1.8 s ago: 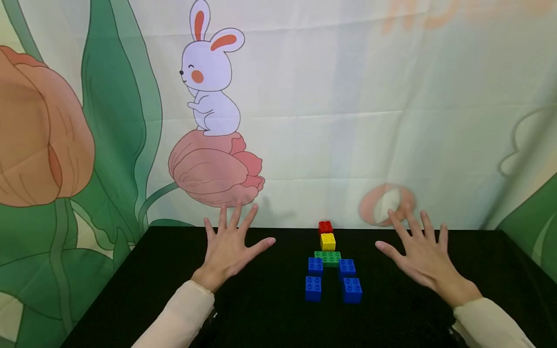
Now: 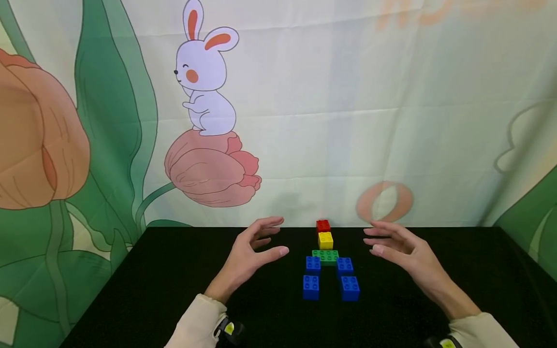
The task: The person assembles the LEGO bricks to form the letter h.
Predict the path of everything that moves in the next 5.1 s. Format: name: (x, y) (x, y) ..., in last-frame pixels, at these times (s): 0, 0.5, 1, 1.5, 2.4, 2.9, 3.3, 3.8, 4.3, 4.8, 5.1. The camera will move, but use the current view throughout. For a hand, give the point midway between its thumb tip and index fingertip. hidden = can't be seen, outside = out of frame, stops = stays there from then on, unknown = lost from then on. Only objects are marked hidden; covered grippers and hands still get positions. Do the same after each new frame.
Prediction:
blue 2x3 LEGO brick: (350, 288) (350, 288) (350, 288) (350, 288) (349, 287) (349, 288) (350, 288) (350, 287) (351, 284) (348, 277) (344, 273)
left hand: (284, 227) (291, 238) (298, 251) (300, 262) (303, 269) (304, 272) stops
right hand: (364, 228) (357, 245) (355, 255) (353, 262) (350, 269) (350, 270) (350, 271) (350, 270) (351, 266) (349, 260) (344, 256)

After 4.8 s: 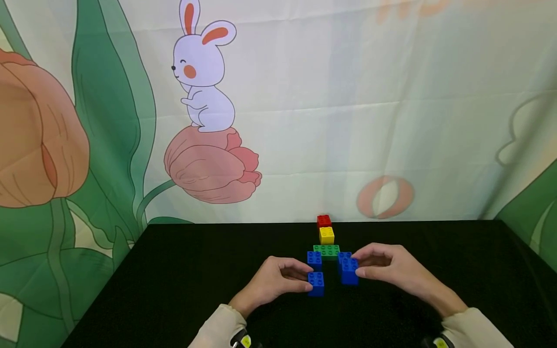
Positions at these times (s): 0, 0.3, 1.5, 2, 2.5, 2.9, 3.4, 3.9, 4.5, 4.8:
blue 2x3 LEGO brick: (349, 272) (345, 268) (320, 267) (318, 268) (317, 271) stops
right hand: (350, 255) (345, 251) (323, 252) (321, 253) stops

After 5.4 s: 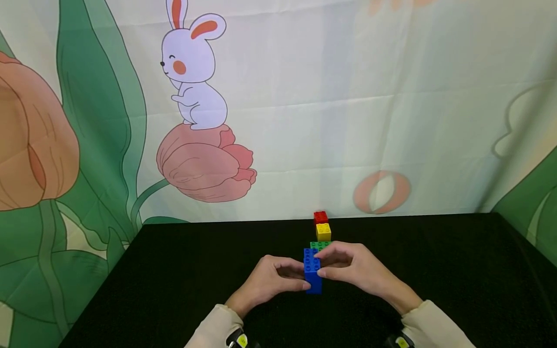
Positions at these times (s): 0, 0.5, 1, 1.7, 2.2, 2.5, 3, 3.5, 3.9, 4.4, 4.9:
blue 2x3 LEGO brick: (314, 287) (314, 289) (314, 288) (314, 288) (314, 289) (313, 288) (314, 290) (314, 289) (311, 283) (306, 276) (296, 265)
blue 2x3 LEGO brick: (312, 271) (313, 272) (313, 272) (313, 272) (313, 272) (313, 272) (312, 272) (313, 271) (311, 267) (304, 258) (294, 248)
left hand: (305, 267) (304, 268) (304, 268) (304, 268) (304, 269) (304, 269) (305, 270) (305, 269) (303, 265) (298, 257) (289, 250)
right hand: (316, 256) (316, 258) (316, 257) (316, 258) (315, 259) (316, 259) (316, 259) (315, 258) (318, 250) (328, 239) (333, 237)

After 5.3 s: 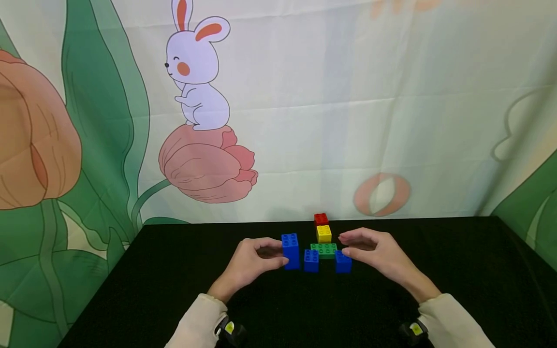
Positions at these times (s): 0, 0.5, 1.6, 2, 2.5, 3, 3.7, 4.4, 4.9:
blue 2x3 LEGO brick: (292, 262) (287, 256) (281, 254) stops
blue 2x3 LEGO brick: (290, 246) (284, 240) (280, 240) stops
left hand: (285, 247) (280, 242) (277, 240) (277, 241) (277, 240) (277, 239) (277, 238) (271, 226) (283, 225)
right hand: (337, 237) (341, 238) (342, 247) stops

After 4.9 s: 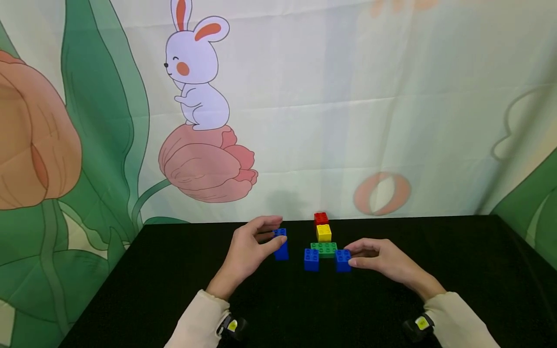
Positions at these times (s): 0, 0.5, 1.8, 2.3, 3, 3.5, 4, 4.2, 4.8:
blue 2x2 LEGO brick: (312, 259) (312, 259) (312, 259) (312, 260) (312, 260) (313, 260) (316, 259) (318, 256) (326, 247)
left hand: (283, 224) (297, 226) (307, 242) (309, 247) (308, 248) (308, 250) (311, 247) (312, 244) (321, 235)

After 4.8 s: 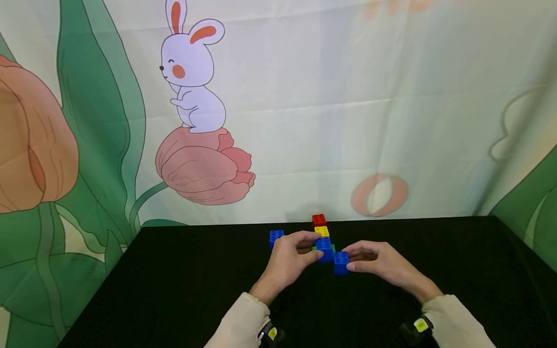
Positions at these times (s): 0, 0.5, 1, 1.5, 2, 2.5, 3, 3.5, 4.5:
blue 2x2 LEGO brick: (324, 249) (334, 247) (338, 250) stops
left hand: (318, 237) (327, 236) (331, 238) (333, 240) stops

